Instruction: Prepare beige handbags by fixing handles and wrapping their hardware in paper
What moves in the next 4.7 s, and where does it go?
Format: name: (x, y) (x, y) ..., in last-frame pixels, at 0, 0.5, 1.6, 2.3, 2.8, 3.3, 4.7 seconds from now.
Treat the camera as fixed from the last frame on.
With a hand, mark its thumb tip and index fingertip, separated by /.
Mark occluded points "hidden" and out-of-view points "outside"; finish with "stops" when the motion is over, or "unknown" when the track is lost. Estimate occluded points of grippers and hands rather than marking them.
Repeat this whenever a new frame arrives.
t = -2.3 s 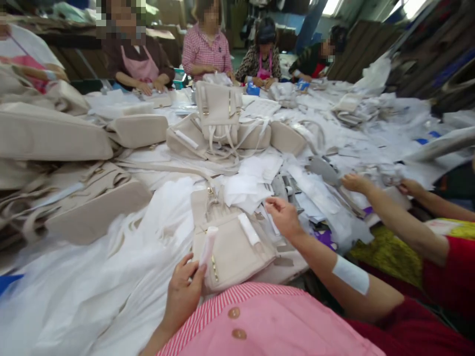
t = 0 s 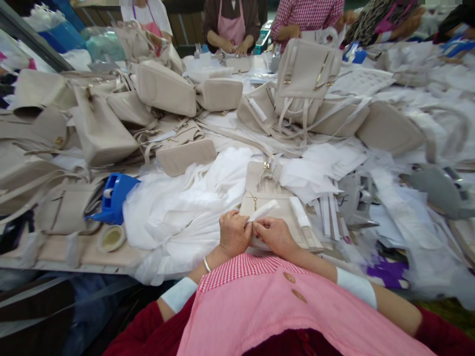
beige handbag with straps: (278, 213) (278, 213) (278, 216) (300, 210) (277, 215) (276, 217) (313, 235)
small white wrapping paper: (262, 211) (254, 207) (240, 210) (250, 209) (244, 215) (245, 213) (251, 219)
left hand: (249, 224)/(250, 223) (248, 221)/(253, 228) (234, 205)/(243, 222) (246, 205)/(251, 221) (240, 209)/(245, 224) (239, 212)/(242, 222) outside
right hand: (255, 226)/(254, 232) (252, 219)/(255, 224) (242, 213)/(241, 213) unknown

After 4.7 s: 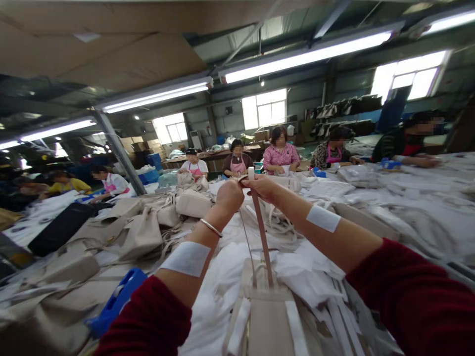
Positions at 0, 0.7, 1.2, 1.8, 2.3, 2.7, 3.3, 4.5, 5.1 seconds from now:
beige handbag with straps: (266, 321) (278, 334) (286, 346) (285, 347) (281, 353) (267, 338) (259, 335) (261, 318) (260, 322)
long translucent white wrapping sleeve: hidden hidden hidden hidden hidden hidden hidden (201, 294) (160, 270)
left hand: (239, 185)/(240, 187) (260, 194)/(261, 187) (272, 291)/(270, 295) (268, 318)/(271, 324) (264, 321)/(269, 335) (261, 351)/outside (207, 308)/(211, 311) (190, 297)/(192, 293) (170, 247)/(169, 252)
right hand: (241, 183)/(240, 182) (253, 197)/(243, 197) (261, 268)/(246, 272) (261, 301)/(255, 318) (255, 314)/(246, 327) (250, 307)/(247, 312) (250, 299)/(252, 300) (261, 294)/(262, 297) (263, 297)/(262, 300)

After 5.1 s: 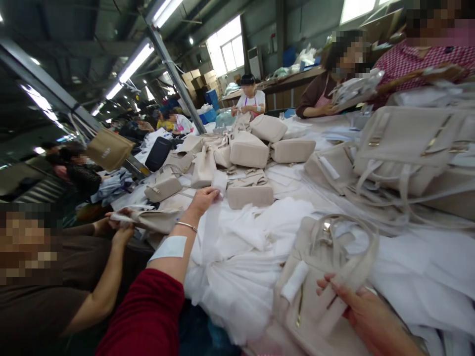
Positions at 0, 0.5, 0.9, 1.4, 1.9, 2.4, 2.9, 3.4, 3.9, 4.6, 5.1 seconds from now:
beige handbag with straps: (319, 297) (327, 307) (335, 318) outside outside (305, 298) (307, 302) outside outside outside outside
long translucent white wrapping sleeve: (214, 208) (233, 235) (256, 270) (310, 347) outside (271, 316) (267, 307) (301, 340) outside outside (312, 337)
right hand: (331, 278)/(325, 275) (335, 284)/(330, 278) (342, 288)/(332, 281) outside/(322, 349) (337, 327)/(326, 317) (285, 294)/(284, 292) (282, 285)/(278, 284) (320, 335)/(305, 324) outside outside (424, 343)/(392, 322)

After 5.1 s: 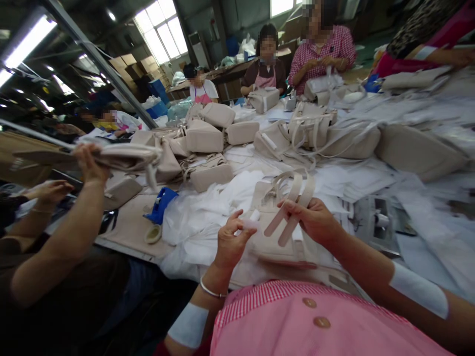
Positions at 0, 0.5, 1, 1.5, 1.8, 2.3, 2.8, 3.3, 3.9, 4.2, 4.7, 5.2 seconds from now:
long translucent white wrapping sleeve: (249, 235) (250, 234) (249, 234) (249, 234) (252, 229) (253, 234) (248, 241) (253, 229) (253, 234) (253, 233) (253, 232) (255, 245)
left hand: (254, 229)/(250, 234) (258, 231)/(254, 237) (257, 230)/(255, 234) (257, 229)/(254, 235) (259, 231)/(260, 233) (259, 229)/(262, 230) (250, 219)/(249, 215) (256, 218)/(258, 216) (262, 225)/(260, 229) (262, 226)/(260, 230) (262, 226)/(260, 231) (263, 229)/(265, 238)
right hand: (285, 203)/(280, 205) (275, 196)/(274, 203) (270, 203)/(269, 207) (272, 198)/(270, 202) (260, 219)/(260, 227) (259, 218)/(260, 225) (263, 218)/(268, 224) (263, 216)/(266, 226) (283, 185)/(275, 189) (280, 186)/(274, 192) (277, 189)/(273, 196) (269, 199)/(257, 204)

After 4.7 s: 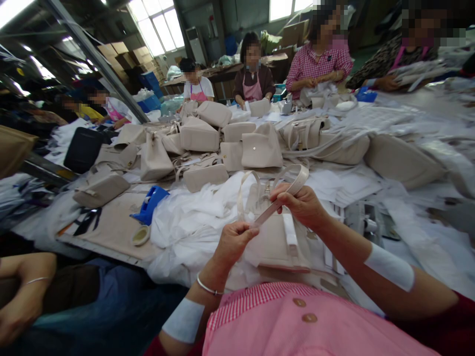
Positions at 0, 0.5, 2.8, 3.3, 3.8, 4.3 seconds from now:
beige handbag with straps: (278, 240) (276, 242) (274, 238) (278, 255) (278, 247) (269, 247)
long translucent white wrapping sleeve: (250, 237) (252, 250) (251, 229) (254, 232) (233, 263) (226, 276)
left hand: (259, 231)/(257, 236) (261, 234)/(262, 243) (253, 217)/(255, 221) (254, 228)/(262, 210) unknown
right hand: (279, 194)/(273, 201) (268, 203)/(254, 207) (272, 200)/(255, 196) (260, 210)/(256, 208) (265, 195)/(263, 192) (244, 222)/(243, 222)

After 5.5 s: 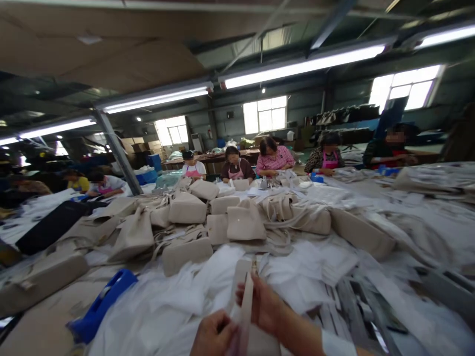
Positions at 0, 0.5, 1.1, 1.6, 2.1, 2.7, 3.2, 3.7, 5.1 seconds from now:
beige handbag with straps: (258, 326) (268, 347) (273, 344) (272, 341) (272, 341) (273, 341) (273, 341) (273, 341) (249, 261)
long translucent white wrapping sleeve: hidden outside (237, 350) (240, 345) (240, 347) (241, 348) (241, 349) (240, 349) hidden
right hand: (248, 276)/(241, 290) (251, 284)/(247, 294) (254, 288)/(256, 286) (255, 290)/(256, 284) (253, 295)/(255, 294) (254, 295)/(254, 289) (255, 302)/(255, 296) (258, 299)/(259, 303) (262, 280)/(257, 279)

